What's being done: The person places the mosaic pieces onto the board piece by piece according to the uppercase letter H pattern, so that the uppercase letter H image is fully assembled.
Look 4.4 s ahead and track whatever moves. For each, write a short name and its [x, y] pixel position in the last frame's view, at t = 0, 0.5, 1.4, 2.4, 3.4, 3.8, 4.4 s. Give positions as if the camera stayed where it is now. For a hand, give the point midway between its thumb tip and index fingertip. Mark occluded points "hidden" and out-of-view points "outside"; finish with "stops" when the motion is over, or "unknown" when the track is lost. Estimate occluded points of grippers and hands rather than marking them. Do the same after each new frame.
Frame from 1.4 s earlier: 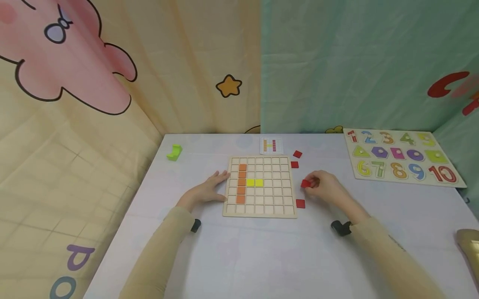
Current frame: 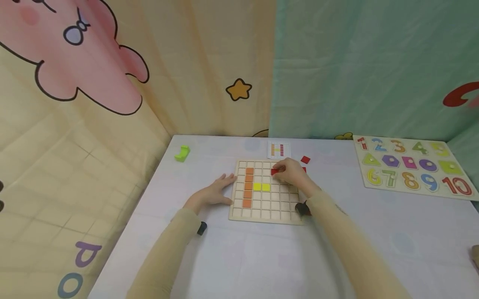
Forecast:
red square tile: hidden hidden [318, 190] [315, 190] [279, 173] [276, 178] [276, 178]
right hand: [272, 172] [306, 184] [316, 190] [316, 193] [277, 176] [274, 179] [274, 179]

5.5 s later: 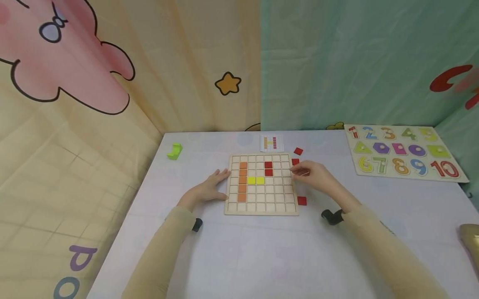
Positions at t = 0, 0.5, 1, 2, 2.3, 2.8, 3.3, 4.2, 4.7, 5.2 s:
red square tile: [302, 201] [302, 201] [302, 201] [305, 195] [292, 183] [271, 178] [269, 180] stops
right hand: [290, 175] [306, 191] [302, 196] [301, 198] [290, 185] [269, 180] [266, 181] [289, 156] [294, 160] [294, 162]

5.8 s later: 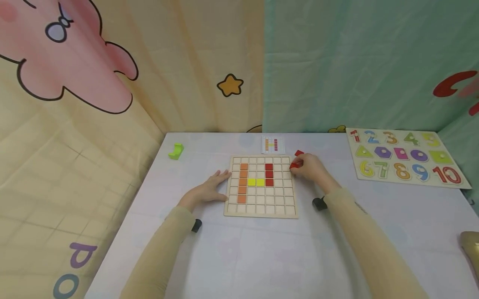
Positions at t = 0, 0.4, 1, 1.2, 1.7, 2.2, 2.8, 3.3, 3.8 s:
red square tile: [294, 166] [276, 186] [270, 190] stops
right hand: [291, 168] [273, 189] [267, 192] [267, 192] [268, 188] [295, 151] [299, 152] [299, 155] [300, 157]

